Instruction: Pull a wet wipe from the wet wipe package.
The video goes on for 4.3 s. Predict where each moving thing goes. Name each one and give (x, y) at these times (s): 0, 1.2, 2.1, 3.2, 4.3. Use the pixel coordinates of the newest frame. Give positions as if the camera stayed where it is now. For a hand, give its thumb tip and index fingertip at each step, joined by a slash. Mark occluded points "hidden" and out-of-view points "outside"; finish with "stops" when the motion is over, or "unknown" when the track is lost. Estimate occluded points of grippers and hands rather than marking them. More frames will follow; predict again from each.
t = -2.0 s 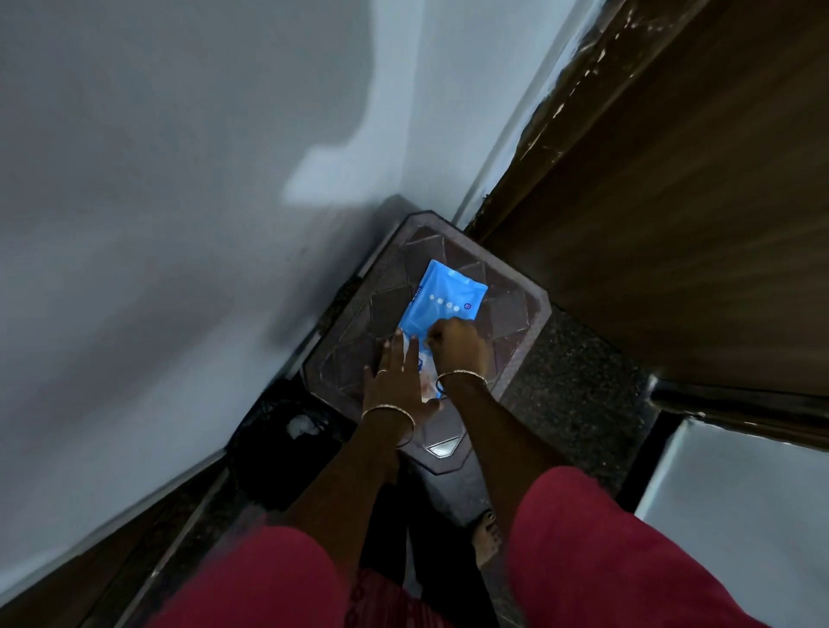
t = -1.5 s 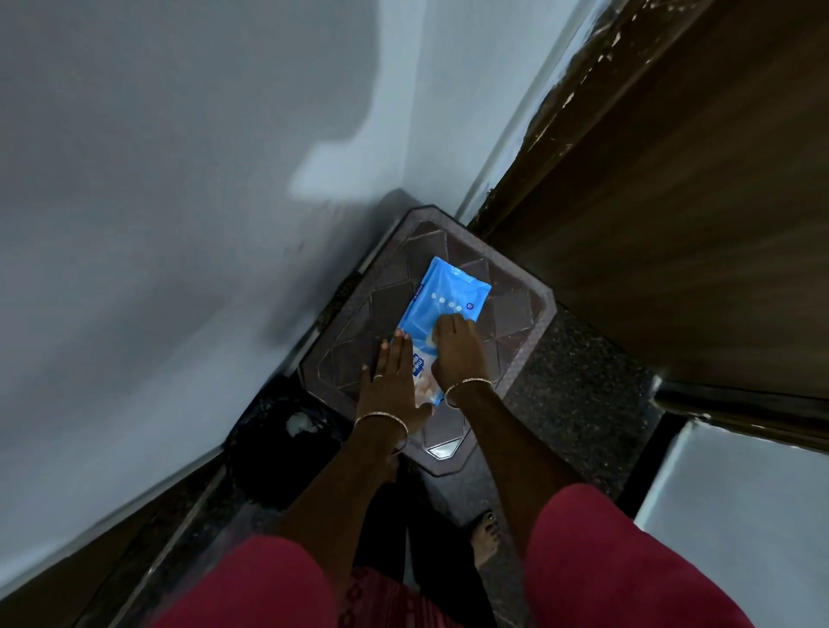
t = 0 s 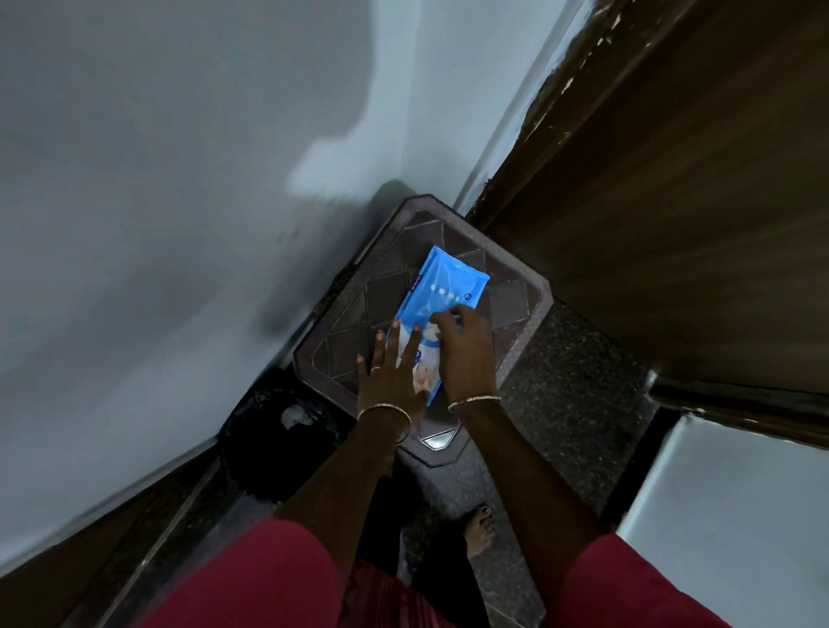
white wet wipe: hidden (449, 323) (442, 328) (452, 317) (519, 296)
left hand: (431, 388)/(416, 324) (427, 388)/(421, 326) (424, 334)/(412, 325) (433, 369)/(449, 320) (435, 334)/(437, 320)
right hand: (427, 339)/(435, 322) (477, 310)/(471, 315) (455, 320)/(454, 316) (473, 296)/(475, 290) (544, 307)/(552, 282)

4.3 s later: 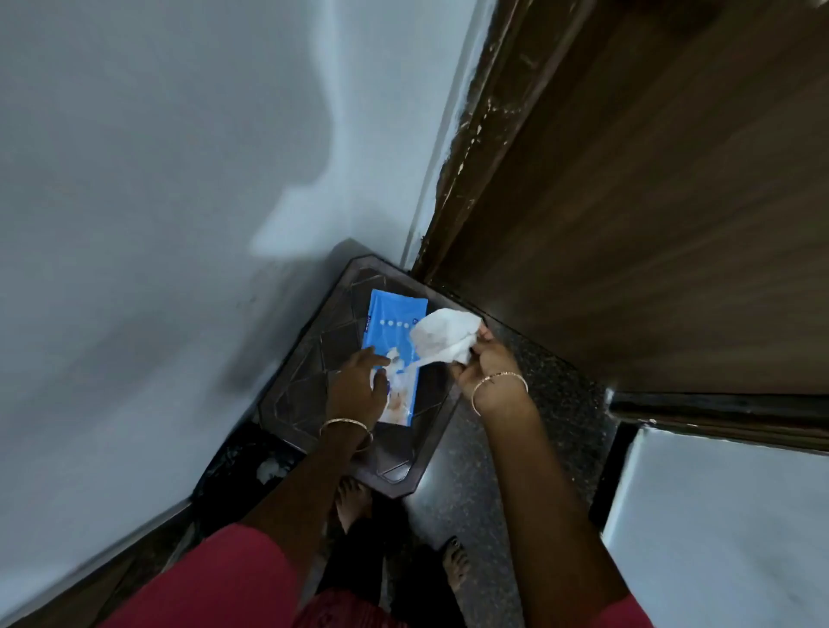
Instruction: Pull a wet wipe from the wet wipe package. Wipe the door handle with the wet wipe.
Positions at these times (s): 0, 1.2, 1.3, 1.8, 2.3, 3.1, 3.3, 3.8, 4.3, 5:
white wet wipe: (444, 335) outside outside (776, 6) outside outside (770, 6) (770, 17) outside (768, 2)
blue wet wipe package: (392, 352) (354, 333) stops
left hand: (379, 375)/(381, 362) outside (808, 166)/outside (667, 59)/(690, 44) (648, 44)/(662, 33) (638, 39)/(650, 33) (637, 32)/(647, 30) outside/(756, 4) (757, 7)/(739, 29) outside/(748, 10)
right hand: (466, 343)/(468, 321) outside outside (769, 59)/outside outside outside outside outside outside outside

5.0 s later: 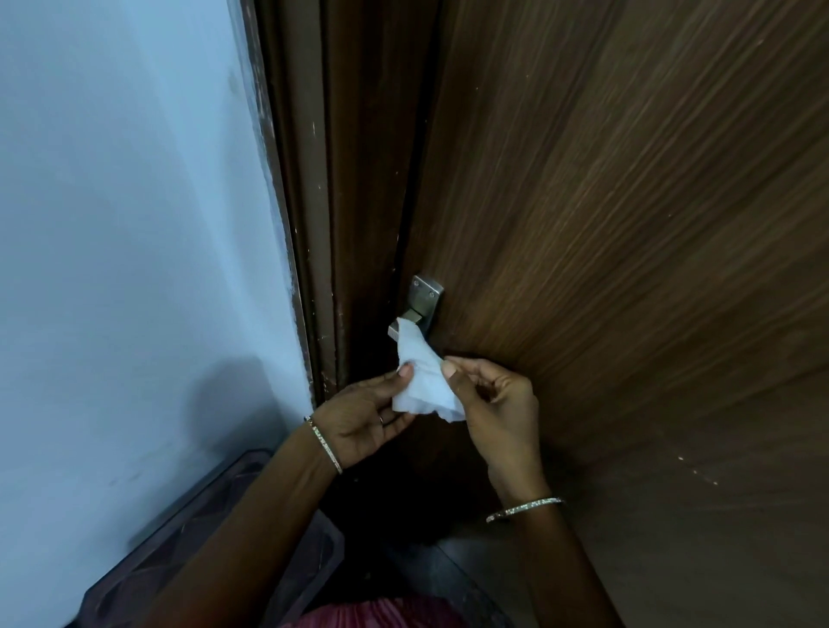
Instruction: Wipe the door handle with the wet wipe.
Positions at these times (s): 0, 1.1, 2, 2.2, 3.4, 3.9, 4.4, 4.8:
white wet wipe: (424, 377) (411, 287) (390, 332) (387, 341) (406, 281) (416, 290) (399, 311) (405, 306)
left hand: (414, 371)/(424, 375) (413, 290)/(415, 278) (396, 314)/(388, 310) (390, 325)/(383, 318) (435, 294)/(424, 270) (422, 325)/(441, 293) (395, 306)/(407, 310) (421, 325)/(421, 307)

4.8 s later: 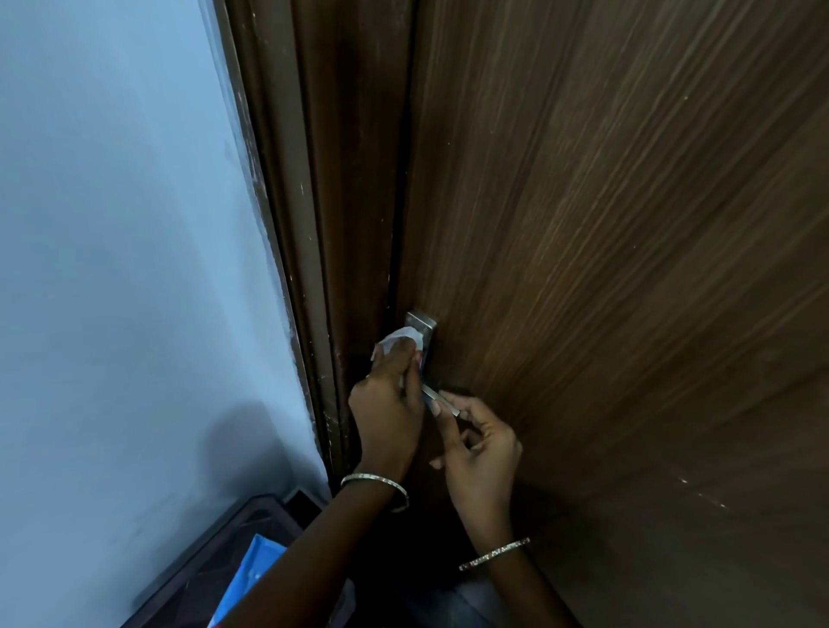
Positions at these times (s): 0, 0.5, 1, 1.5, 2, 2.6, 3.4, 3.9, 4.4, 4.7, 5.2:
white wet wipe: (400, 342) (399, 334) (394, 364) (389, 374) (395, 366) (400, 366) (404, 399) (399, 382) (429, 394) (404, 382) (385, 382)
left hand: (417, 360)/(416, 342) (401, 359)/(401, 320) (390, 350)/(394, 345) (392, 354)/(383, 353) (403, 351)/(399, 357) (406, 350)/(401, 353) (399, 382)/(404, 381) (408, 379)/(405, 360) (411, 387)/(416, 378) (404, 383)/(409, 363) (377, 379)/(377, 366)

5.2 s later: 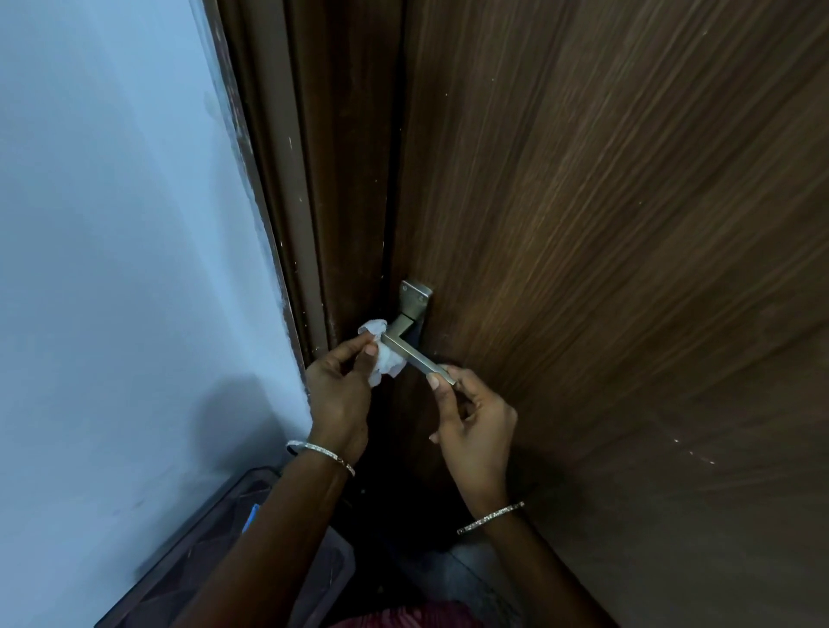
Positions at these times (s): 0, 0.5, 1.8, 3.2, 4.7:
white wet wipe: (381, 352) (447, 387) (435, 363) (411, 326) (411, 339)
left hand: (373, 349)/(373, 337) (433, 402)/(452, 385) (368, 360)/(378, 347) (398, 329)/(398, 343) (401, 333)/(399, 344)
right hand: (439, 374)/(434, 368) (436, 382)/(429, 371) (435, 378)/(440, 357) (424, 335)/(416, 331) (419, 354)/(402, 350)

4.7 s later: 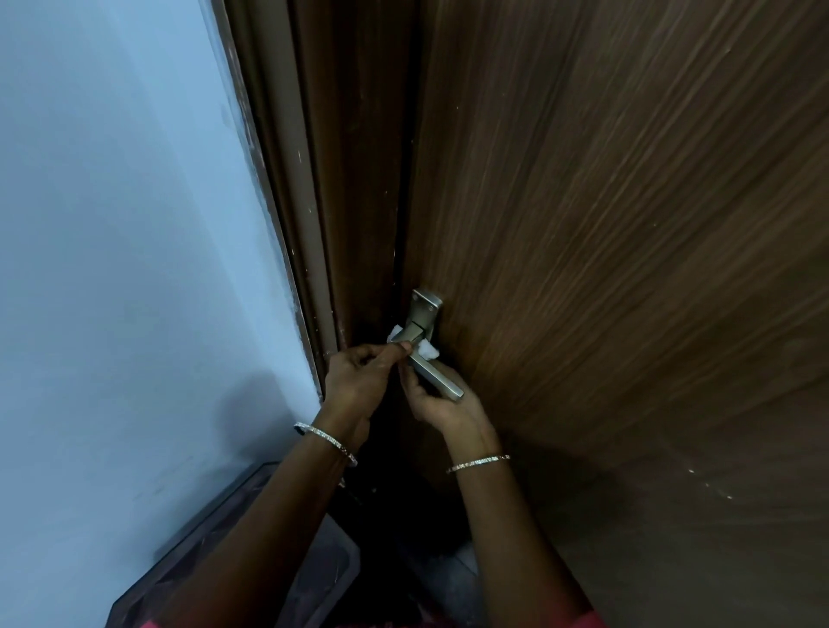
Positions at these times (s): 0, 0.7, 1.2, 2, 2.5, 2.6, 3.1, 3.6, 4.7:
white wet wipe: (421, 347) (439, 359) (449, 352) (427, 335) (398, 297) (401, 284) (395, 282) (416, 323) (400, 316)
left hand: (409, 343)/(407, 353) (409, 343)/(408, 354) (408, 342)/(406, 358) (411, 344)/(409, 356) (400, 350)/(407, 356) (397, 350)/(405, 356) (397, 348)/(404, 352) (385, 338)/(384, 315) (397, 327)/(408, 336)
right hand: (428, 363)/(412, 358) (449, 370)/(442, 374) (449, 363)/(446, 369) (421, 330)/(439, 310) (405, 307)/(404, 284) (404, 312)/(402, 287) (408, 306)/(399, 285) (426, 322)/(428, 318) (446, 385)/(438, 371)

